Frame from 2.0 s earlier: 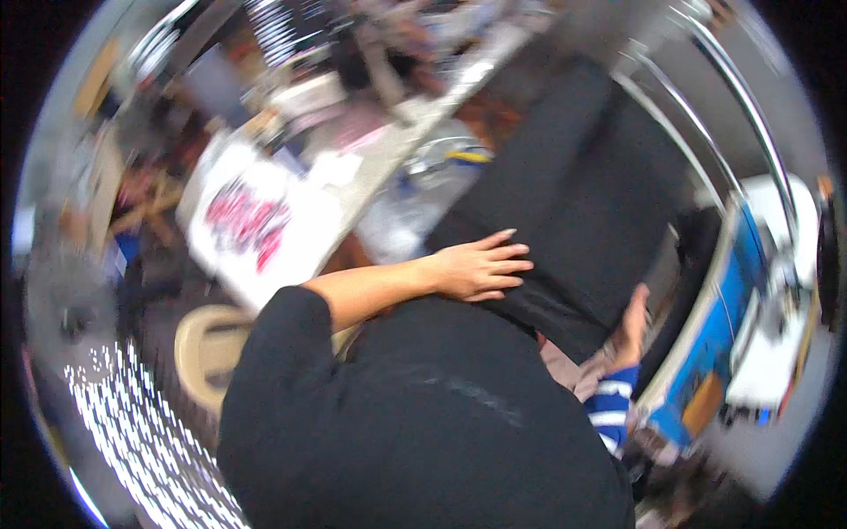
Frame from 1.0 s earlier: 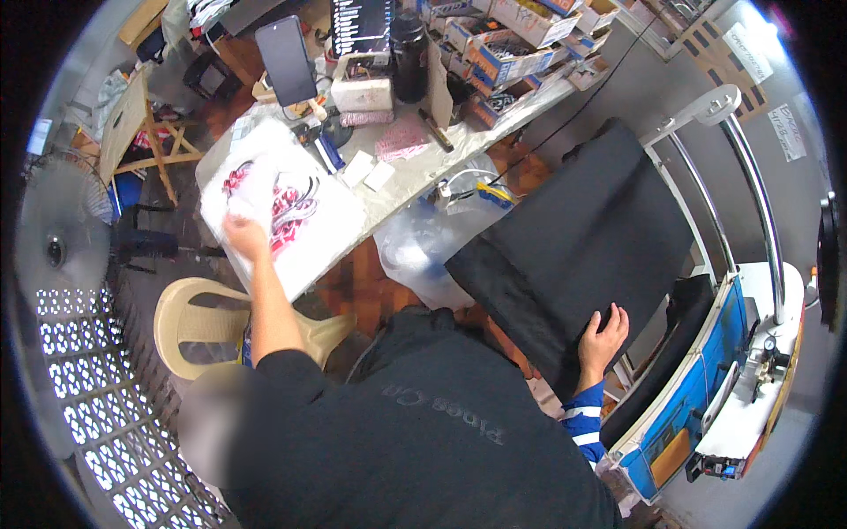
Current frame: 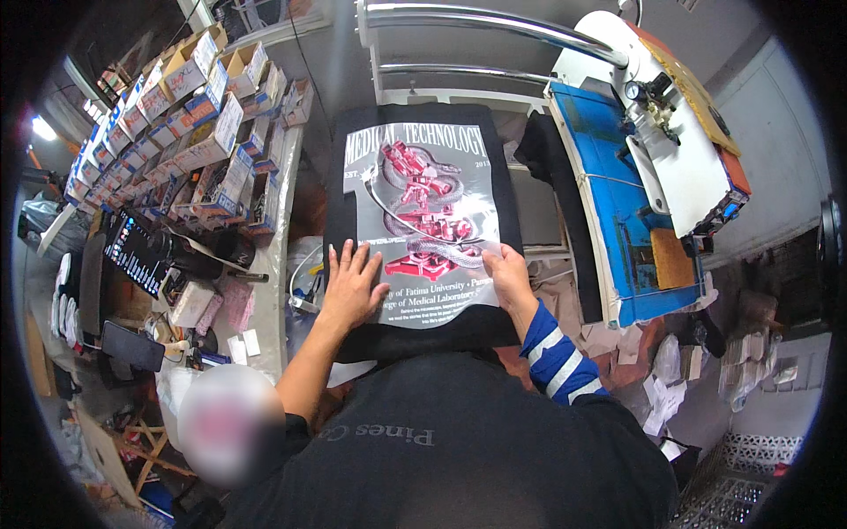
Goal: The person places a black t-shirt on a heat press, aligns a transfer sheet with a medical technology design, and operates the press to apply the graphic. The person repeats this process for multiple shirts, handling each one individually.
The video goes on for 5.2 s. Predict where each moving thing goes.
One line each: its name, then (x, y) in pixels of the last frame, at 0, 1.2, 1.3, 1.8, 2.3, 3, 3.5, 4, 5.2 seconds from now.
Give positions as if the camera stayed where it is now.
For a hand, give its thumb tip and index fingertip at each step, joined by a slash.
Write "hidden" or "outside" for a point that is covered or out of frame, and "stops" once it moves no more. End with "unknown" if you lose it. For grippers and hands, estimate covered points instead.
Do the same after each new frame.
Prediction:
printed transfer sheet: (421, 222) (442, 204) (442, 203) (444, 203) (428, 206) (415, 201) (407, 206) (394, 211) (421, 216)
left hand: (386, 288)/(380, 254) (429, 130)/(430, 127) (430, 127)/(430, 125) (437, 125)/(436, 122) (388, 126)/(385, 124) (355, 149)/(358, 139) (338, 251)/(341, 242) (437, 260)/(439, 252) (375, 261)/(373, 240)
right hand: (483, 251)/(479, 244) (482, 293)/(489, 261) (483, 293)/(489, 261) (483, 293)/(490, 261) (483, 292)/(490, 260) (482, 290)/(489, 259) (485, 257)/(489, 239) (410, 322)/(413, 300) (478, 294)/(485, 267)

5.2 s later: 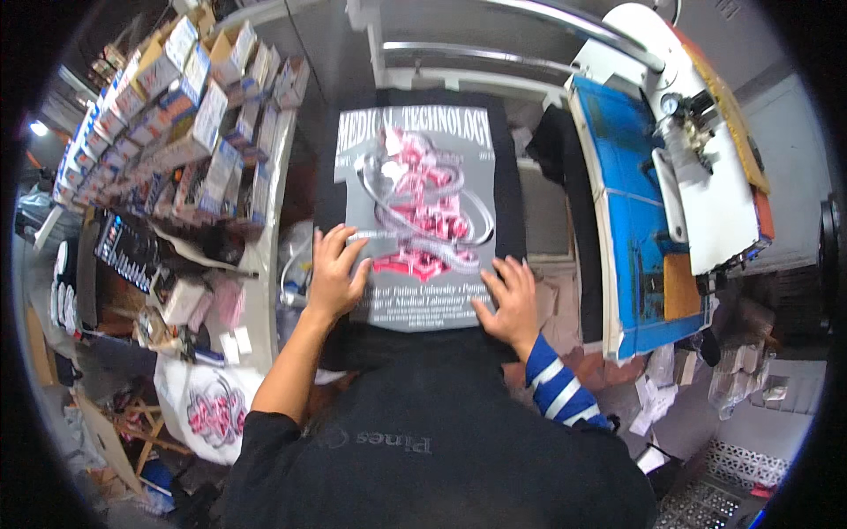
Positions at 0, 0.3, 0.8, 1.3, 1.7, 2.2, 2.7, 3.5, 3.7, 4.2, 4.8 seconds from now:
left hand: (367, 262)/(365, 239) (411, 126)/(413, 115) (413, 120)/(414, 103) (412, 114)/(410, 98) (356, 219)/(357, 209) (361, 283)/(358, 258) (356, 282)/(356, 258) (321, 226)/(320, 228) (315, 250)/(321, 265) (300, 282)/(304, 272) (297, 287)/(303, 271)
right hand: (475, 301)/(485, 273) (475, 299)/(485, 271) (475, 302)/(484, 274) (473, 297)/(484, 272) (486, 264)/(492, 244) (479, 275)/(487, 246) (476, 275)/(486, 248) (529, 227)/(529, 233) (528, 254)/(523, 261) (542, 277)/(536, 272) (544, 282)/(541, 272)

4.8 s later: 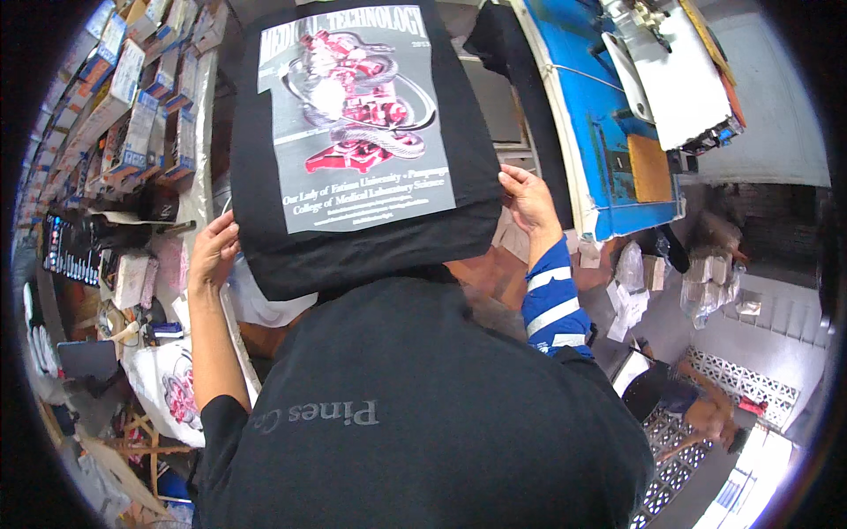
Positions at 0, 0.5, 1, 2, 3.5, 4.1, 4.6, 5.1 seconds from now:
left hand: (235, 226)/(240, 209) (280, 227)/(278, 216) (365, 232)/(365, 220) (379, 214)/(360, 204) (300, 197)/(294, 184) (300, 199)/(294, 183) (297, 193)/(291, 183) (331, 40)/(331, 27)
right hand: (500, 175)/(494, 166) (472, 188)/(474, 176) (402, 227)/(404, 217) (653, 170)/(663, 171) (425, 184)/(438, 161) (425, 186)/(436, 161) stops

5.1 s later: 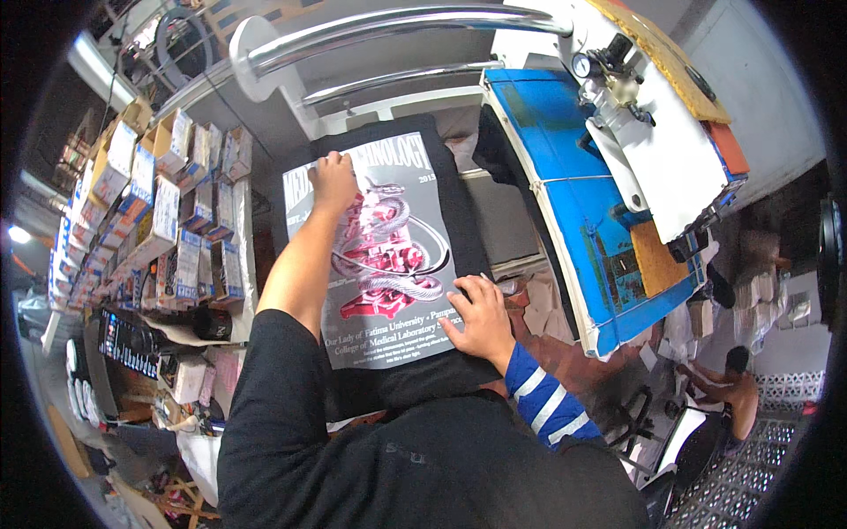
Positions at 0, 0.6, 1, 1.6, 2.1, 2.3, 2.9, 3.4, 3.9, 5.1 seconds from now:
printed transfer sheet: (375, 249) (367, 248) (361, 238) (361, 238) (361, 238) (361, 238) hidden hidden hidden hidden
black t-shirt with medical technology print: (498, 152) (498, 152) (498, 152) (498, 152) (498, 152) (498, 152) (498, 152) (498, 152) (565, 195) (655, 293)
blue and white sliding heat press head: (611, 172) (611, 172) (611, 172) (607, 175) (497, 211) (446, 225) (343, 255) (377, 220) stops
left hand: (347, 175)/(346, 161) (330, 157)/(330, 138) (275, 248)/(276, 237) (275, 368)/(276, 361) (277, 386)/(279, 378) (270, 389)/(270, 379) (287, 399)/(287, 398) (530, 392)/(527, 385) (539, 286)/(510, 276) (683, 325)/(685, 308)
right hand: (444, 321)/(452, 297) (428, 313)/(439, 290) (612, 249)/(622, 253) (634, 233)/(658, 231) (543, 281)/(589, 257) (472, 317)/(570, 247) (326, 352)/(345, 289) (514, 417)/(516, 398) (589, 356)/(585, 347) (698, 373)/(682, 363)

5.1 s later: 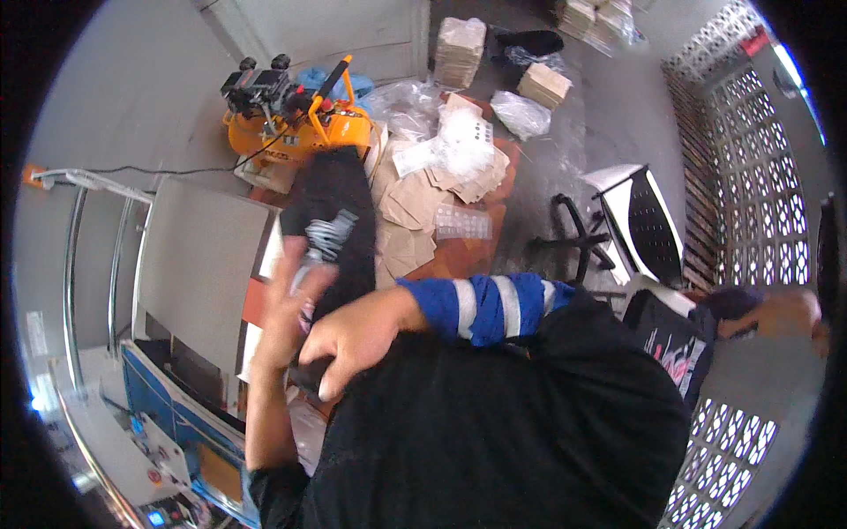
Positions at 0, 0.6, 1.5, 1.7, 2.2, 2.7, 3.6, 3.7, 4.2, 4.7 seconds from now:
black t-shirt with medical technology print: (328, 245) (330, 343) (200, 369) (136, 402) (175, 387) (132, 306) (203, 283) (206, 282) (218, 279) (209, 281)
left hand: (321, 300)/(313, 271) (380, 363)/(360, 338) (292, 387)/(269, 385) (303, 341)/(268, 322) (258, 424)/(239, 415) (121, 382)/(123, 385) (163, 266)/(153, 261) (163, 265)/(155, 262) (155, 326)/(157, 326) (158, 265)/(153, 261)
right hand: (333, 394)/(321, 381) (341, 361)/(349, 342) (311, 243)/(307, 241) (287, 331)/(275, 332) (303, 183)/(290, 188) (163, 136)/(163, 136) (166, 253)/(157, 239) (165, 247)/(160, 235) (187, 170)/(192, 170) (166, 247)/(160, 237)

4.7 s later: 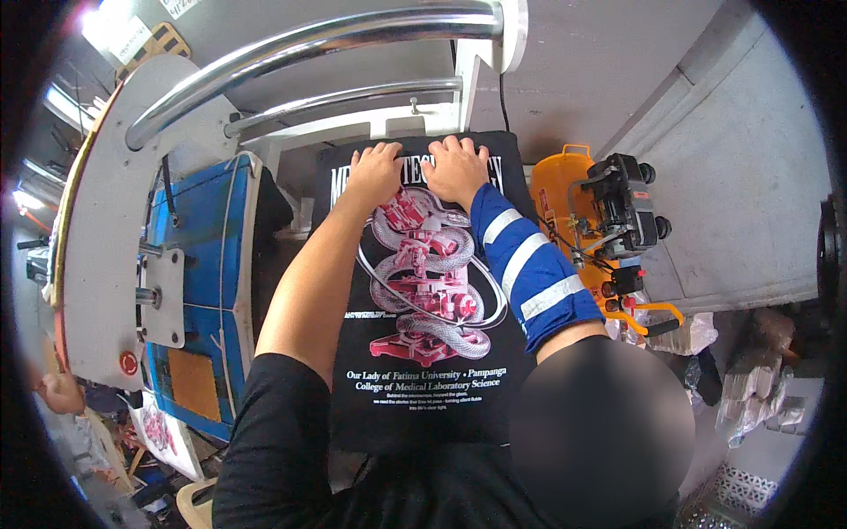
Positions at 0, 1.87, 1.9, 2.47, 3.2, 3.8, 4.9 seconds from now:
black t-shirt: (270, 225) (270, 225) (270, 225) (270, 225) (270, 225) (270, 225) (235, 266)
black t-shirt with medical technology print: (423, 280) (417, 365) (417, 365) (417, 365) (417, 365) (417, 365) hidden
blue and white sliding heat press head: (156, 284) (156, 284) (156, 284) (163, 292) (287, 284) (428, 259) (306, 352)
left hand: (398, 167)/(398, 151) (136, 377)/(123, 364) (138, 364)/(123, 352) (163, 347)/(136, 337) (206, 438)/(204, 431) (217, 386)/(209, 371) (139, 362)/(144, 357)
right hand: (429, 172)/(435, 153) (437, 417)/(456, 384) (437, 415)/(456, 382) (428, 435)/(443, 400) (323, 382)/(424, 394) (586, 356)/(644, 306) (238, 355)/(242, 352)

